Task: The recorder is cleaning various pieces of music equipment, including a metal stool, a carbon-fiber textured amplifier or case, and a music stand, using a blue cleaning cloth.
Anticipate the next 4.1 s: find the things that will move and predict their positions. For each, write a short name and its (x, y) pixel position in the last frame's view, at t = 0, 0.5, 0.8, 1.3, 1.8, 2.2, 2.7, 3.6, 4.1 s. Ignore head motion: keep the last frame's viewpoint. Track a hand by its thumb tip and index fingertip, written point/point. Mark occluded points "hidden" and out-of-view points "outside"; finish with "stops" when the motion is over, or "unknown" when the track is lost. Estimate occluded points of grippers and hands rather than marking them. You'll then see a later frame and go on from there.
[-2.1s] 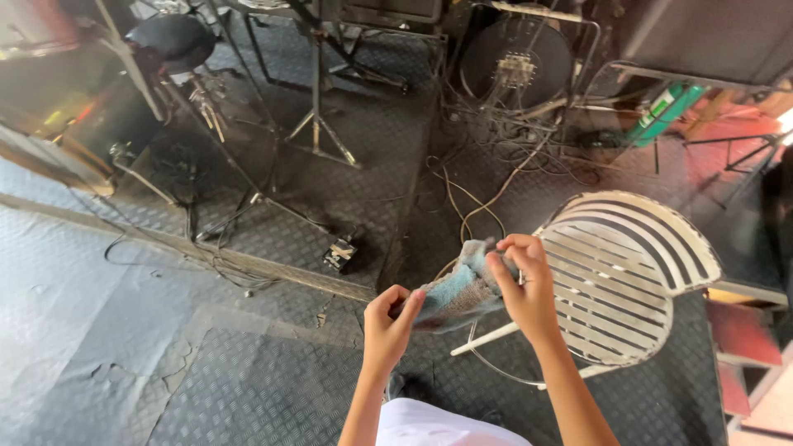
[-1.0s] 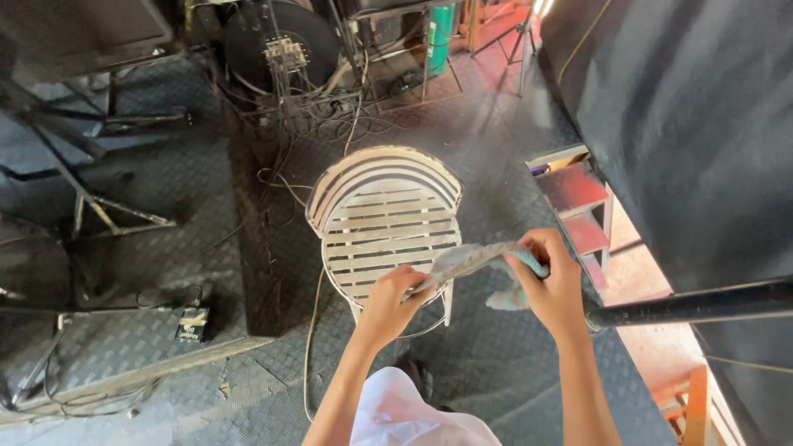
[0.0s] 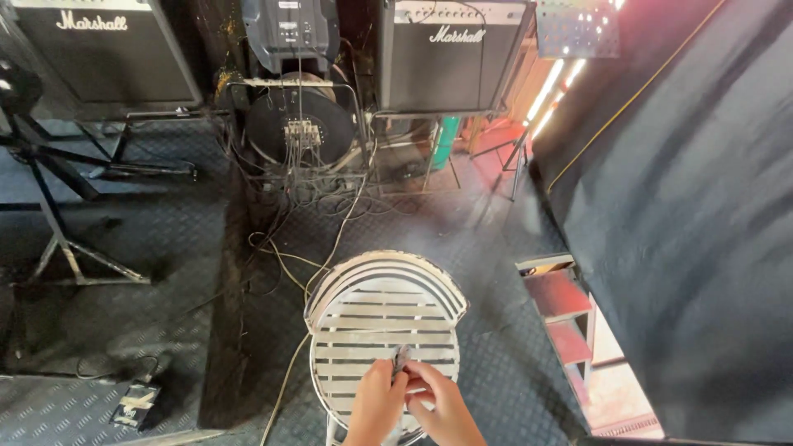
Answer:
blue and gray cleaning cloth: (400, 361) (415, 347) (416, 354) (430, 338) (428, 319) (415, 346) (417, 345) (426, 358) (403, 351)
left hand: (400, 372)/(394, 379) (409, 361)/(407, 363) (412, 367)/(405, 369) (424, 345)/(422, 339) (405, 327)/(411, 312) (397, 365)/(395, 340) (410, 348)/(407, 335) (384, 359)/(374, 342) (387, 365)/(390, 341)
right hand: (411, 399)/(405, 368) (421, 383)/(419, 352) (429, 378)/(421, 357) (433, 356)/(429, 323) (427, 332)/(432, 309) (426, 355)/(428, 328) (430, 355)/(428, 325) (447, 336)/(464, 317) (414, 366)/(410, 344)

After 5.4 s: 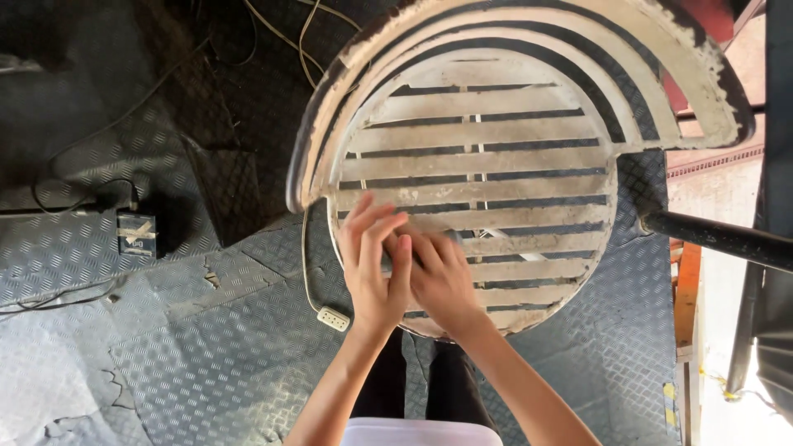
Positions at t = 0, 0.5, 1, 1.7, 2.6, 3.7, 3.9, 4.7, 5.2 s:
blue and gray cleaning cloth: (424, 230) (372, 164) (376, 136) (402, 215) (394, 252) (494, 205) (556, 169) (593, 79) (321, 155)
left hand: (402, 234)/(396, 213) (391, 207)/(384, 185) (409, 201)/(404, 179) (394, 220)/(382, 207) (355, 301)/(366, 292) (494, 228)/(486, 215) (494, 205)/(488, 190) (457, 199)/(440, 194) (319, 208)/(299, 162)
right hand: (408, 260)/(399, 237) (389, 194)/(380, 163) (391, 163)/(382, 122) (421, 233)/(397, 211) (420, 259)/(396, 243) (491, 239)/(492, 207) (578, 192)/(574, 146) (596, 90)/(627, 38) (353, 138)/(352, 95)

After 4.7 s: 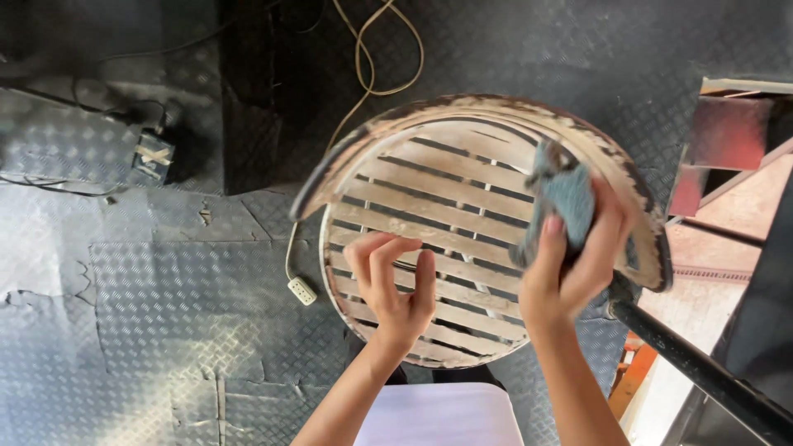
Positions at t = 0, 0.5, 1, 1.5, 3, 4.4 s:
blue and gray cleaning cloth: (558, 204) (334, 178) (388, 168) (392, 156) (418, 140) outside
left hand: (429, 251)/(416, 243) (315, 226)/(314, 180) (303, 243)/(310, 175) (353, 263)/(315, 219) (426, 189)/(425, 176) outside
right hand: (556, 214)/(591, 185) (365, 172)/(374, 143) (367, 176)/(387, 158) (392, 148)/(417, 138) (430, 138)/(439, 129) outside

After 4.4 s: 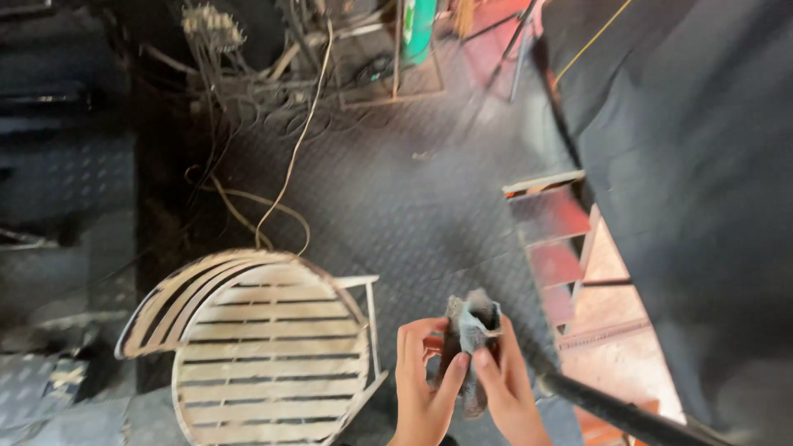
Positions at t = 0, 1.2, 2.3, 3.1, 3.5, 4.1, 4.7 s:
blue and gray cleaning cloth: (472, 337) outside outside outside outside outside outside
left hand: (464, 358)/(450, 327) outside outside outside outside outside outside
right hand: (485, 341)/(478, 314) outside outside outside outside outside outside

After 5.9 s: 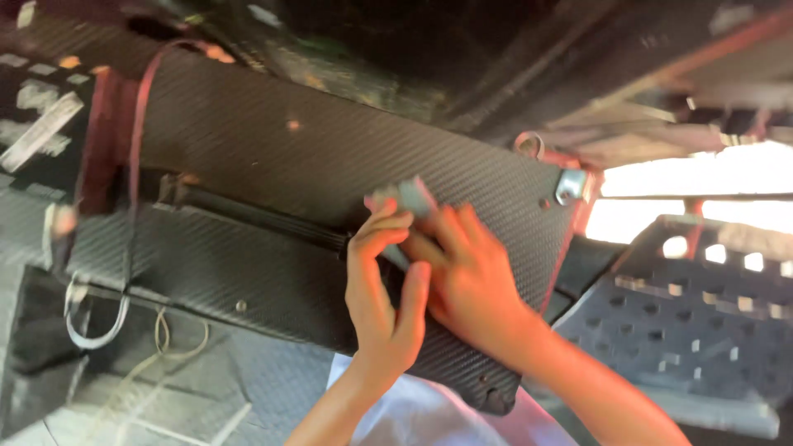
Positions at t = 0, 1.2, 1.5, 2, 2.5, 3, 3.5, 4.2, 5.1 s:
blue and gray cleaning cloth: (409, 211) (477, 205) (542, 183) (496, 186) (578, 198) (358, 302) (353, 293) (329, 245) (207, 202)
left hand: (424, 264)/(405, 231) (461, 272)/(458, 250) (505, 276)/(496, 239) (500, 283)/(458, 228) (468, 298)/(438, 257) (206, 311)/(201, 287) (205, 320)/(205, 299) (247, 299)/(245, 276) (180, 272)/(172, 245)
right hand: (420, 270)/(415, 243) (488, 265)/(477, 236) (554, 232)/(538, 191) (525, 224)/(500, 180) (575, 193)/(578, 157) (362, 332)/(354, 283) (336, 315)/(326, 277) (307, 290)/(292, 254) (206, 231)/(195, 187)

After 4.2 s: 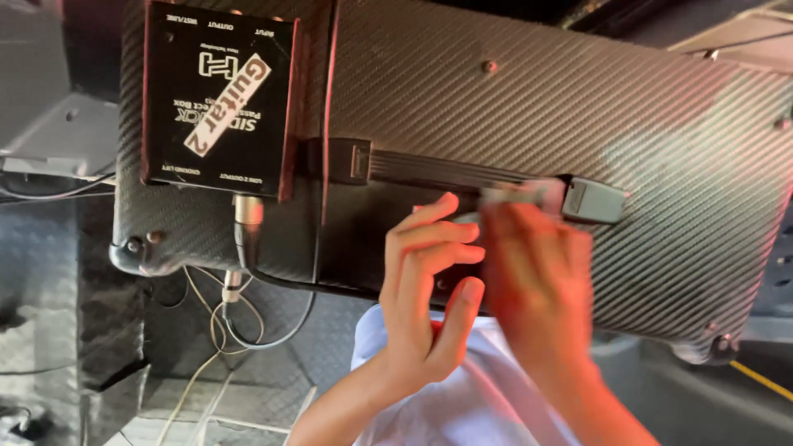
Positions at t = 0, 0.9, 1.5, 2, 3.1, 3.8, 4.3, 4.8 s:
blue and gray cleaning cloth: (520, 204) (410, 170) (397, 164) (524, 184) (723, 129) (608, 73) (453, 131) (478, 159)
left hand: (476, 272)/(478, 247) (393, 253)/(378, 224) (392, 249)/(371, 216) (394, 252)/(381, 219) (594, 168)/(583, 141) (556, 120)/(558, 95) (431, 132)/(433, 118) (411, 137)/(423, 130)
right hand: (490, 258)/(482, 220) (400, 206)/(405, 152) (407, 201)/(387, 152) (533, 216)/(543, 172) (715, 164)/(726, 116) (632, 101)/(610, 60) (500, 180)/(450, 154) (541, 187)/(479, 164)

